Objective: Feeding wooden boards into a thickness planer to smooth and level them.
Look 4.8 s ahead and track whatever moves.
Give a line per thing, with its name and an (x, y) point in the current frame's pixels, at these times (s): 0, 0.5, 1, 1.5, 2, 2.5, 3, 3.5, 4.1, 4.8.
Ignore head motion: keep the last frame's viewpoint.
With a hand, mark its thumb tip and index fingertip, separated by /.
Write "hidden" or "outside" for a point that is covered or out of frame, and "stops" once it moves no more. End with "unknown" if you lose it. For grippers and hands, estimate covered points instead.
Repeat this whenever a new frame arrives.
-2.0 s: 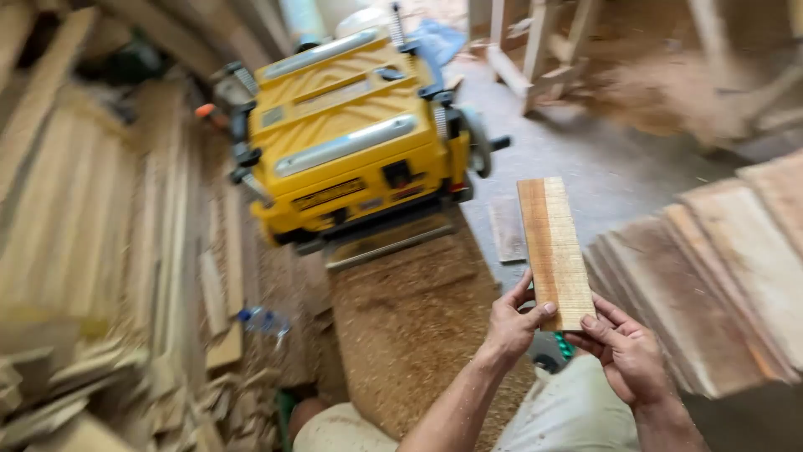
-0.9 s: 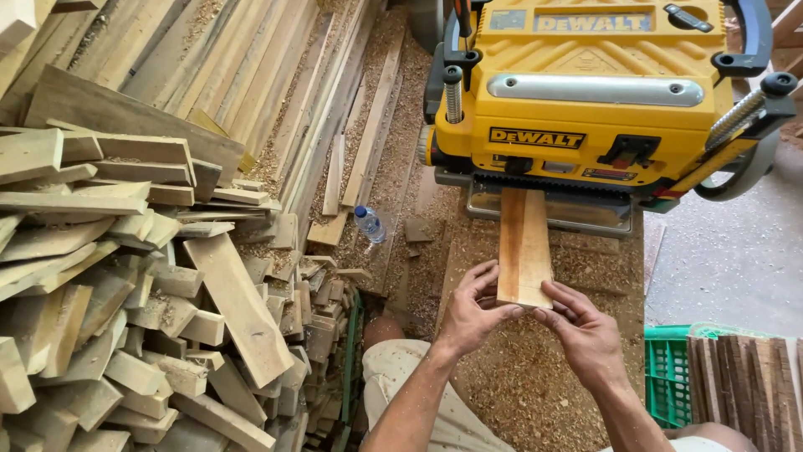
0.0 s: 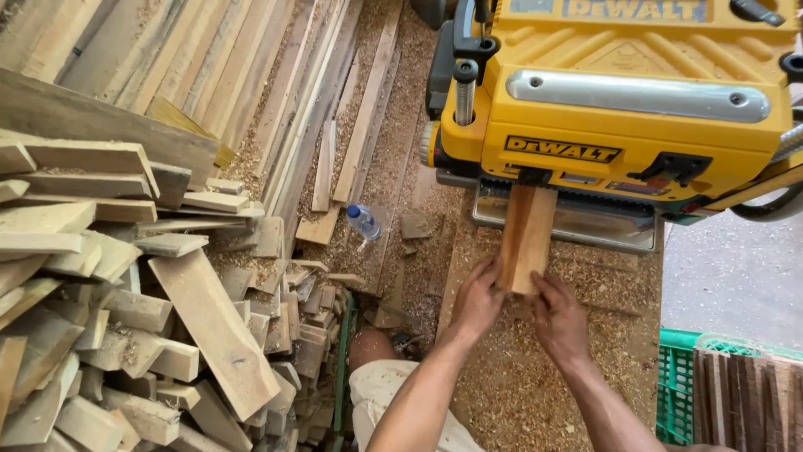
two-tone narrow wooden board: (527, 237) (532, 219) (535, 206) (534, 199) (534, 199) hidden hidden hidden hidden hidden
left hand: (514, 295)/(504, 262) (516, 261)/(509, 248) (521, 230)/(513, 227) (518, 208)/(513, 210) (522, 208)/(514, 204) (527, 191)/(512, 198) (525, 195)/(515, 199) (510, 246)/(500, 218) (508, 255)/(500, 216) (510, 255)/(501, 215)
right hand: (530, 298)/(532, 276) (543, 258)/(542, 239) (542, 234)/(548, 222) (544, 219)/(551, 214) (543, 215)/(554, 206) (545, 208)/(565, 216) (552, 222)/(562, 217) (561, 244)/(570, 229) (562, 248)/(565, 229) (567, 248)/(567, 226)

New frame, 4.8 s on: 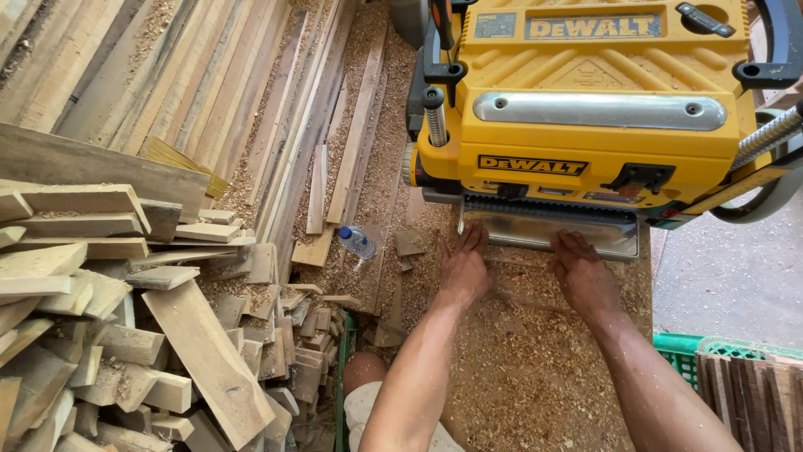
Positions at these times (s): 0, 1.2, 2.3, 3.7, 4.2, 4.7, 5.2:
tan wooden board with a dark knot: hidden hidden outside (624, 320) (522, 297) (518, 280) (519, 248)
left hand: (497, 269)/(486, 231) (472, 274)/(470, 276) outside (597, 387)/(569, 331) (526, 374)/(481, 301) (515, 361)/(484, 302) (523, 309)/(498, 269)
right hand: (554, 259)/(552, 238) (592, 314)/(598, 287) outside (647, 404)/(648, 358) (548, 379)/(563, 323) (535, 362)/(539, 333) (538, 303)/(535, 284)

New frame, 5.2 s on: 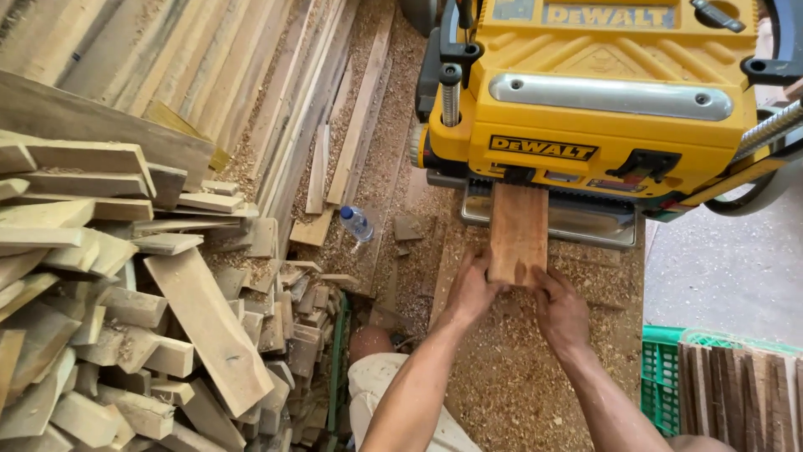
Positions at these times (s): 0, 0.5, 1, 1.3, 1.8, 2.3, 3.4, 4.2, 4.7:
tan wooden board with a dark knot: (518, 234) (520, 220) (521, 210) (522, 206) (522, 196) hidden hidden hidden hidden
left hand: (520, 292)/(496, 254) (506, 257)/(493, 220) (510, 233)/(493, 207) (508, 221)/(493, 203) (512, 218)/(495, 196) (494, 221)/(489, 206) (494, 256)/(488, 216) (516, 273)/(506, 228) (755, 407)/(757, 363)
right hand: (533, 288)/(531, 270) (535, 259)/(536, 243) (537, 233)/(539, 222) (535, 224)/(539, 217) (544, 215)/(549, 200) (547, 233)/(554, 218) (553, 257)/(555, 222) (582, 321)/(581, 294) outside

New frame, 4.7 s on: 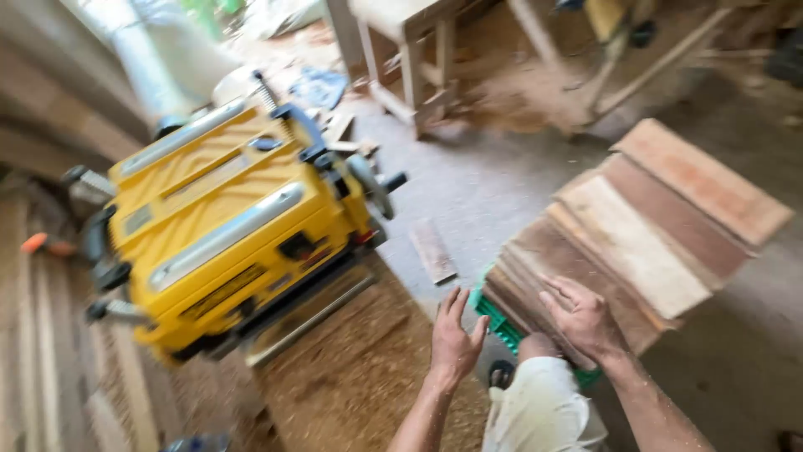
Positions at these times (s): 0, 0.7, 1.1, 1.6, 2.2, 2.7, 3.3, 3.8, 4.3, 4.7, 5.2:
reddish-orange wooden board: (703, 182) (691, 178) (708, 172) (712, 205) (612, 252) (494, 295) (299, 398) (251, 409) (268, 385) (270, 353) (279, 330)
left hand: (486, 317)/(468, 290) (686, 249)/(679, 228) (649, 162)/(607, 137) (603, 190)/(600, 169) (583, 283)/(549, 266) (485, 322)/(470, 292) (332, 429)/(310, 405) (300, 441)/(270, 412) (327, 429)/(295, 404) (320, 387)/(288, 368) (306, 357)/(284, 340)
right hand: (544, 298)/(542, 278) (710, 245)/(760, 191) (707, 248)/(764, 194) (755, 255)/(769, 239) (637, 305)/(628, 280) (524, 332)/(512, 300) (357, 404)/(348, 374) (326, 422)/(330, 365) (341, 419)/(341, 375) (327, 378)/(329, 347) (330, 340)/(333, 322)

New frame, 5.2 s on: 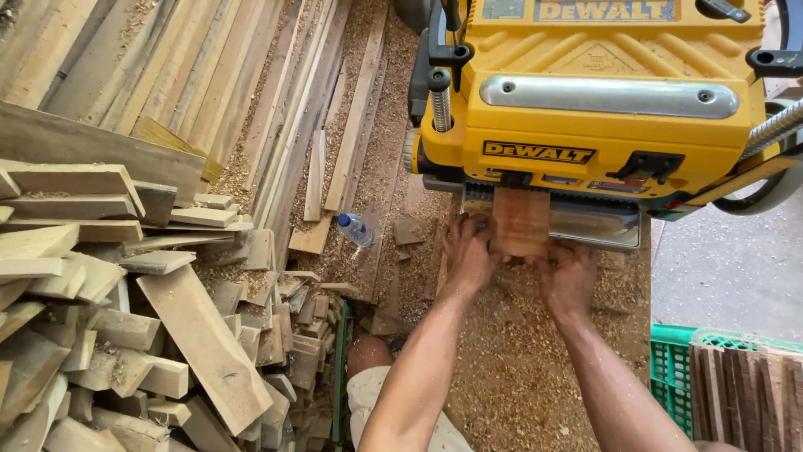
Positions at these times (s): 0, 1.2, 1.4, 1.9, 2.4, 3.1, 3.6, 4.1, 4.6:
left hand: (503, 258)/(496, 226) (508, 199)/(492, 204) (512, 206)/(498, 212) (519, 249)/(499, 219) (513, 270)/(497, 226) (508, 270)/(497, 226) (507, 269)/(497, 225) (509, 273)/(494, 231) (715, 364)/(700, 310)
right hand: (534, 262)/(549, 249) (537, 209)/(560, 219) (539, 205)/(560, 216) (554, 248)/(560, 227) (558, 276)/(559, 229) (561, 276)/(560, 231) (561, 275)/(560, 229) (566, 279)/(567, 250) outside

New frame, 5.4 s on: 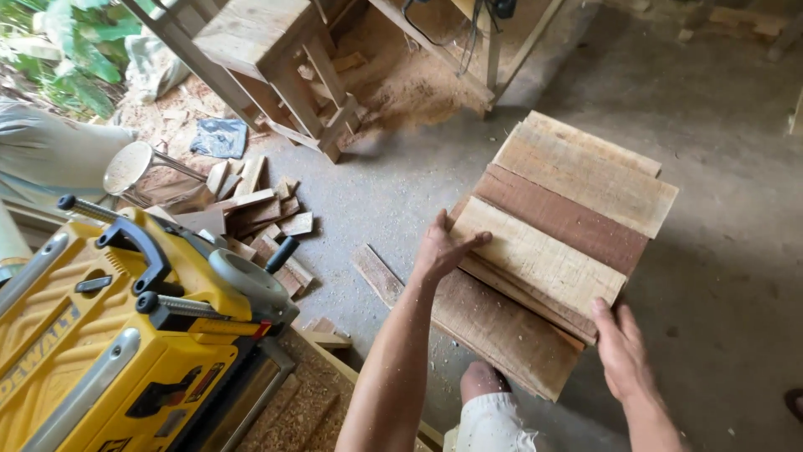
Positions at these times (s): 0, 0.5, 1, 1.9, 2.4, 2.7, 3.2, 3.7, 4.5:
stack of boards with a pale top board: (537, 267) (542, 269) (548, 271) (535, 269) (497, 312) (384, 356) outside outside outside
left hand: (490, 236)/(445, 211) (497, 247)/(467, 234) (489, 239)/(451, 219) (462, 268)/(458, 203) (404, 257)/(386, 229) (400, 393)/(377, 371) outside outside outside
right hand: (598, 301)/(622, 308) (598, 307)/(630, 312) (615, 316)/(665, 317) (585, 326)/(637, 273) (568, 359)/(559, 332) (457, 392)/(452, 364) outside outside outside

